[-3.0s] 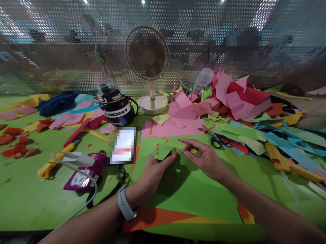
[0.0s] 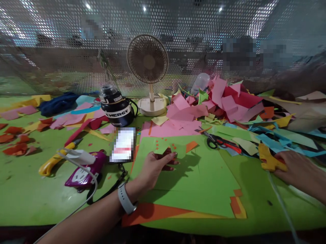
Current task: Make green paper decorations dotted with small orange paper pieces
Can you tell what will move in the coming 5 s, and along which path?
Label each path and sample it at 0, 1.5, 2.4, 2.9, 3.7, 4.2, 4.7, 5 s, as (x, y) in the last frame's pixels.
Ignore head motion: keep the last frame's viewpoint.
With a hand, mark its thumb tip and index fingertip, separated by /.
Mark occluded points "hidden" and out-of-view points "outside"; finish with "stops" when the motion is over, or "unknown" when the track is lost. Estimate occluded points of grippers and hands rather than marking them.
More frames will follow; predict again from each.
folded green paper decoration with orange dots: (167, 147) (164, 145) (164, 145) (165, 145) (164, 145) (164, 144) (175, 152) (180, 163)
yellow hot glue gun: (271, 160) (201, 159) (201, 160) (200, 160) (201, 160) (257, 158) (263, 159) (261, 159)
left hand: (178, 154)/(177, 157) (175, 151)/(175, 153) (175, 152)/(175, 155) (175, 152)/(176, 155) (173, 152)/(172, 151) (175, 153)/(175, 154) (185, 166)/(184, 170) (190, 178)/(185, 181)
right hand: (274, 167)/(272, 160) (194, 167)/(196, 171) (194, 166)/(199, 171) (193, 168)/(197, 171) (194, 165)/(204, 169) (255, 162)/(257, 157) (265, 162)/(264, 157) (230, 151)/(223, 140)

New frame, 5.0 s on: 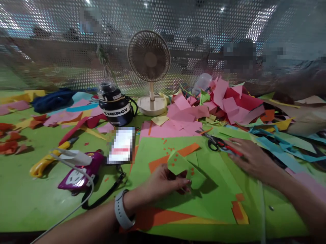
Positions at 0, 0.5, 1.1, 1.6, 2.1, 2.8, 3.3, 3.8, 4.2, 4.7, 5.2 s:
folded green paper decoration with orange dots: (181, 166) (185, 173) (185, 171) (178, 158) (185, 171) (180, 160) (177, 157) stops
left hand: (192, 182)/(187, 185) (194, 191)/(191, 198) (193, 187)/(188, 194) (184, 164)/(181, 168) (193, 187)/(187, 194) (186, 167)/(182, 170) (182, 162)/(181, 164) (182, 162)/(183, 164) (184, 165)/(182, 167) (185, 167)/(185, 167) (184, 168)/(184, 168)
right hand: (232, 154)/(225, 142) (178, 158)/(174, 144) (175, 157)/(171, 148) (197, 140)/(186, 137) (182, 154)/(177, 144) (191, 138)/(180, 134) (191, 167)/(181, 152) (187, 172)/(177, 157) (190, 159)/(186, 145) (190, 162)/(184, 148) (190, 163)/(185, 149)

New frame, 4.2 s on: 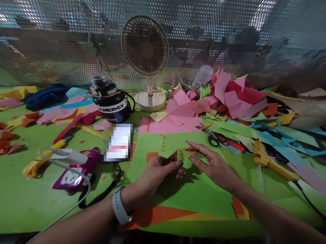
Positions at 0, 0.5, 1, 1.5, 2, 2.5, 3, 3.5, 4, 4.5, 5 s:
folded green paper decoration with orange dots: (179, 155) (178, 155) (177, 154) (177, 154) (172, 157) (180, 142) (184, 142) (193, 147) (194, 147) (215, 111) (215, 81)
orange paper strip: (153, 157) (153, 157) (153, 157) (153, 157) (153, 157) (153, 157) (153, 157) (153, 157) (153, 157) (190, 152) (194, 134)
left hand: (183, 163)/(182, 164) (185, 165)/(185, 165) (184, 165)/(184, 165) (185, 165)/(185, 167) (187, 165)/(185, 163) (166, 146)/(169, 150) (166, 146)/(169, 158) (178, 154)/(168, 137) (174, 151)/(165, 136) (174, 148)/(170, 139) (184, 166)/(186, 161)
right hand: (191, 156)/(186, 142) (190, 159)/(184, 145) (190, 160)/(185, 146) (191, 160)/(184, 146) (188, 162)/(182, 147) (201, 147)/(196, 137) (208, 147)/(200, 139) (214, 141)/(207, 130) (229, 146)/(222, 141) (230, 117)/(227, 121) (219, 83)/(219, 84)

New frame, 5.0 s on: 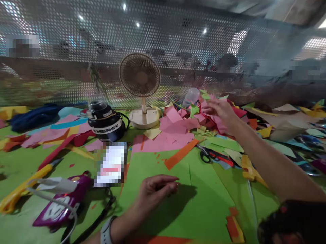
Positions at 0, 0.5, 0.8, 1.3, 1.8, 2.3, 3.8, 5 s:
triangular green paper sheet: hidden hidden hidden hidden (173, 192) (172, 192) (166, 171) (166, 171)
right hand: (203, 105)/(203, 106) (182, 217)/(162, 194) (170, 208)/(153, 184) (163, 184)/(153, 164) (204, 238)/(182, 190) (190, 212)/(178, 200) (188, 217)/(177, 183) (188, 218)/(178, 185)

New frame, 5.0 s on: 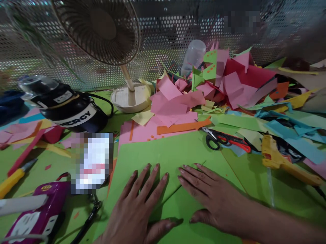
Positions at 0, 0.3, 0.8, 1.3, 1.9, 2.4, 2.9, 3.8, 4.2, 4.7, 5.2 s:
left hand: (170, 225)/(169, 177) (170, 227)/(169, 177) (170, 227)/(169, 176) (170, 237)/(173, 180) (169, 234)/(172, 181) (170, 240)/(173, 180) outside/(176, 186) outside/(178, 190) outside/(178, 191) outside/(179, 188) outside/(190, 184)
right hand: (192, 224)/(178, 182) (191, 223)/(178, 182) (191, 220)/(178, 181) (191, 220)/(180, 178) (193, 218)/(180, 177) (192, 217)/(179, 176) (192, 210)/(181, 173) (193, 226)/(186, 168) (201, 215)/(191, 167) (209, 195)/(197, 161) (197, 206)/(187, 169)

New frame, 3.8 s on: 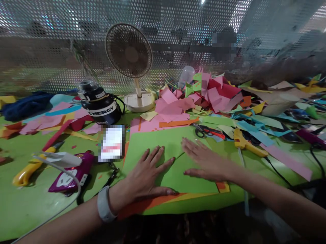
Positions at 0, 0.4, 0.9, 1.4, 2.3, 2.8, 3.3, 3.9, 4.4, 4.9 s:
triangular green paper sheet: (164, 146) (164, 146) (164, 146) (164, 146) (164, 146) (171, 138) (179, 115) (186, 121) (191, 116) (185, 119)
left hand: (171, 196)/(175, 159) (170, 197)/(175, 159) (172, 193)/(175, 158) (181, 192)/(183, 155) (145, 202)/(154, 168) (159, 132)/(156, 122) unknown
right hand: (185, 176)/(181, 147) (191, 172)/(184, 147) (195, 155)/(188, 140) (188, 168)/(181, 149) (185, 158)/(183, 146) (188, 153)/(191, 148) (196, 135)/(201, 133) (202, 126)/(199, 123) (203, 123)/(200, 121) (199, 127)/(196, 127)

